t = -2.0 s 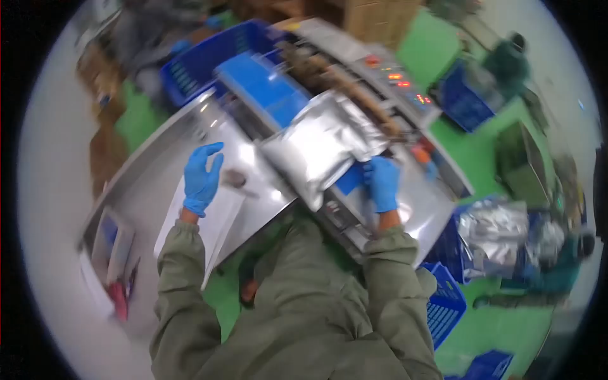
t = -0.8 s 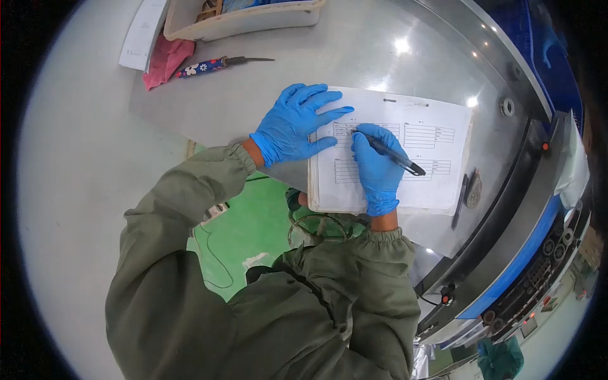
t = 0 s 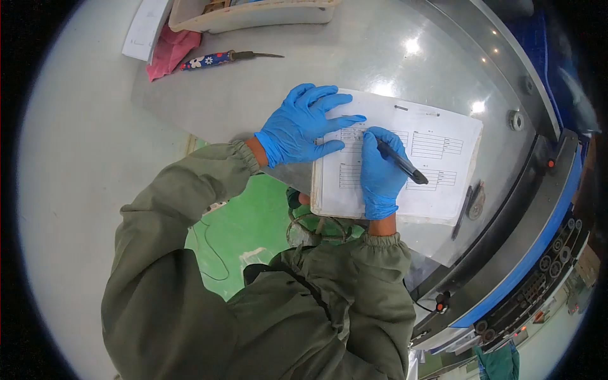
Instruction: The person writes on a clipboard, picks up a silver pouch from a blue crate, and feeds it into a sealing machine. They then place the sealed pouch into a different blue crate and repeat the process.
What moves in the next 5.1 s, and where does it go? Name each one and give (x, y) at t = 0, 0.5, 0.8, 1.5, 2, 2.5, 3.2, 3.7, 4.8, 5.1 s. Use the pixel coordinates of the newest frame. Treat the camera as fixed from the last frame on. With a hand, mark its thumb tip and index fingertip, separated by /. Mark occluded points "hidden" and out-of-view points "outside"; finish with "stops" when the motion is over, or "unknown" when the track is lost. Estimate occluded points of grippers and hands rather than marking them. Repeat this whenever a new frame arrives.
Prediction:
black pen: (399, 161) (402, 161) (402, 161) (396, 162) (395, 161) (398, 162) (426, 151) stops
clipboard with paper forms: (396, 159) (396, 158) (397, 158) (400, 158) (402, 157) (401, 157) (421, 197) (449, 287) stops
silver foil pouch: hidden hidden hidden hidden hidden hidden hidden outside (291, 324) (302, 341)
right hand: (370, 137)/(370, 133) (372, 137)/(373, 134) (372, 136)/(373, 134) (364, 139)/(367, 136) (366, 139)/(369, 134) (368, 139)/(371, 134) (411, 218)/(402, 236) (377, 377)/(373, 372) (291, 312)/(288, 310) (302, 331)/(300, 330)

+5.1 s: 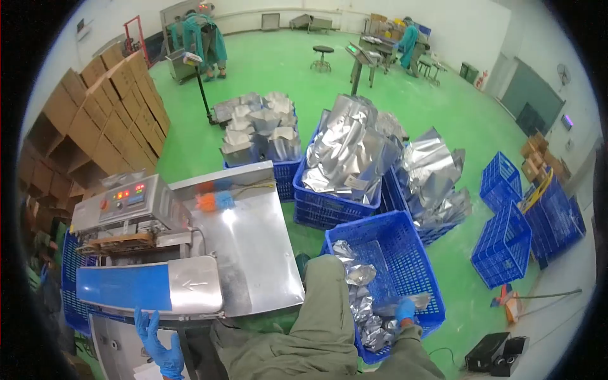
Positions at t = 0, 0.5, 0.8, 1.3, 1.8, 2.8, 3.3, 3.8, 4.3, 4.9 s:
clipboard with paper forms: (149, 372) (149, 372) (149, 372) (149, 372) (149, 372) (149, 372) outside stops
silver foil pouch: (404, 304) (263, 337) (119, 301) (124, 292) (169, 282) (151, 289) (113, 324) stops
left hand: (170, 335)/(155, 315) (185, 309)/(177, 291) (122, 279)/(122, 261) (109, 274)/(115, 274) (140, 252)/(146, 259) (117, 268)/(121, 270) outside stops
right hand: (400, 303)/(402, 303) (374, 311)/(366, 304) (155, 270)/(151, 258) (162, 277)/(161, 272) (212, 248)/(219, 261) (175, 259)/(179, 266) outside/(165, 379) outside outside outside

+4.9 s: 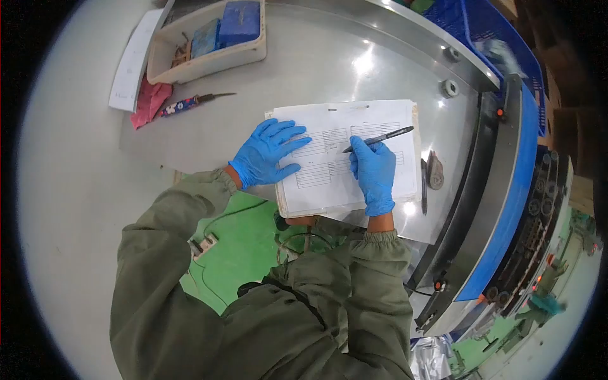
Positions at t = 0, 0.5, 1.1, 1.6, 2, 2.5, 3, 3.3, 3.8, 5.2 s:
black pen: (379, 139) (375, 137) (374, 136) (385, 138) (394, 142) (372, 131) (384, 137) stops
clipboard with paper forms: (346, 160) (345, 158) (346, 157) (346, 156) (368, 165) (356, 159) (349, 156) stops
right hand: (355, 142)/(354, 150) (349, 130)/(347, 133) (349, 129)/(349, 136) (358, 127)/(351, 140) (361, 136)/(364, 143) (347, 134)/(347, 135) (357, 128)/(355, 130) stops

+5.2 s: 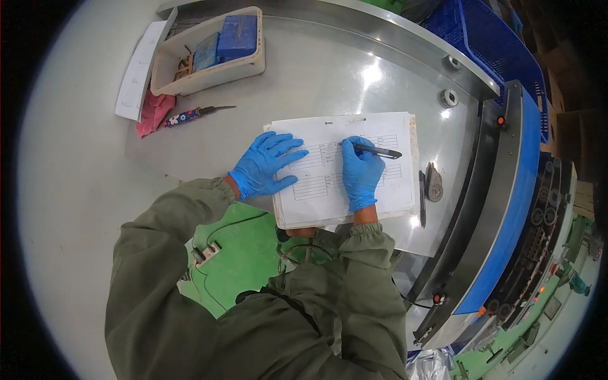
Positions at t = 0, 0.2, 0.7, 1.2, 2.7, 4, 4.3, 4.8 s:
clipboard with paper forms: (344, 171) (344, 170) (344, 170) hidden (376, 184) stops
silver foil pouch: hidden hidden hidden hidden (300, 364) (306, 372) outside outside
right hand: (348, 143)/(348, 142) (347, 143)/(348, 142) (345, 143)/(348, 142) (346, 143)/(348, 143) (288, 373)/(286, 370) (305, 369)/(304, 368) outside outside

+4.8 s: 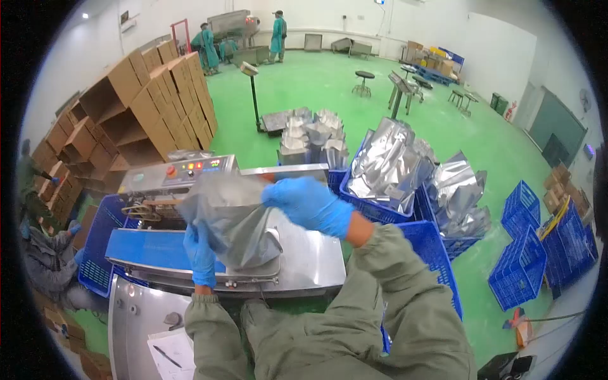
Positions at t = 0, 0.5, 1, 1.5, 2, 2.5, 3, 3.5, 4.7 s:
silver foil pouch: (233, 220) (215, 219) (210, 216) (256, 243) (226, 246) (211, 239) (227, 222) (200, 218) (200, 218)
silver foil pouch: (392, 270) (392, 270) (392, 270) (392, 270) (392, 270) (392, 270) (391, 270) (406, 252) (233, 228)
left hand: (205, 226)/(205, 214) (181, 221)/(191, 226) (183, 216)/(193, 220) (222, 219)/(225, 230) (200, 220)/(201, 230) (185, 237)/(187, 236) (242, 241)/(243, 243) (255, 259)/(258, 258) (188, 217)/(199, 220)
right hand: (277, 204)/(267, 198) (264, 217)/(263, 217) (246, 211)/(247, 213) (299, 232)/(299, 236) (261, 231)/(262, 236) (241, 243)/(241, 247) (375, 272)/(380, 271) (399, 252)/(400, 254) (274, 216)/(274, 215)

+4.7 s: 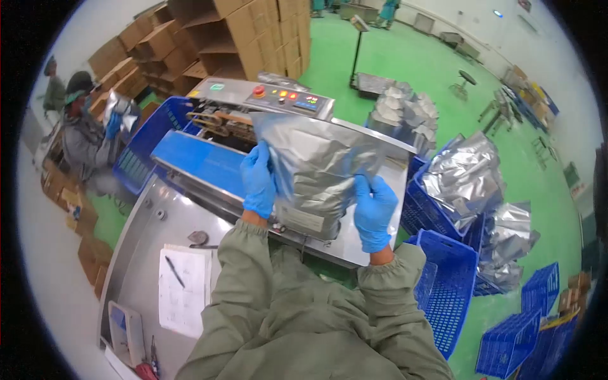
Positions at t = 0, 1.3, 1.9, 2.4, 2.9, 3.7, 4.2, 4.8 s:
silver foil pouch: (313, 176) (269, 175) (373, 180) (158, 144) (158, 144) (158, 144) hidden hidden
silver foil pouch: hidden hidden (420, 251) (430, 253) (460, 206) (316, 164) (338, 169) (321, 197)
left hand: (262, 144)/(273, 151) (250, 143)/(249, 138) (356, 189)/(348, 192) (359, 209)/(358, 212) (418, 202)/(422, 192) (274, 145)/(284, 144) (297, 132)/(298, 138) (290, 159)/(287, 166)
right hand: (360, 180)/(359, 178) (285, 178)/(288, 182) (427, 257)/(428, 256) (442, 253)/(442, 253) (502, 204)/(502, 201) (347, 182)/(348, 178) (371, 185)/(369, 188) (357, 196)/(355, 199)

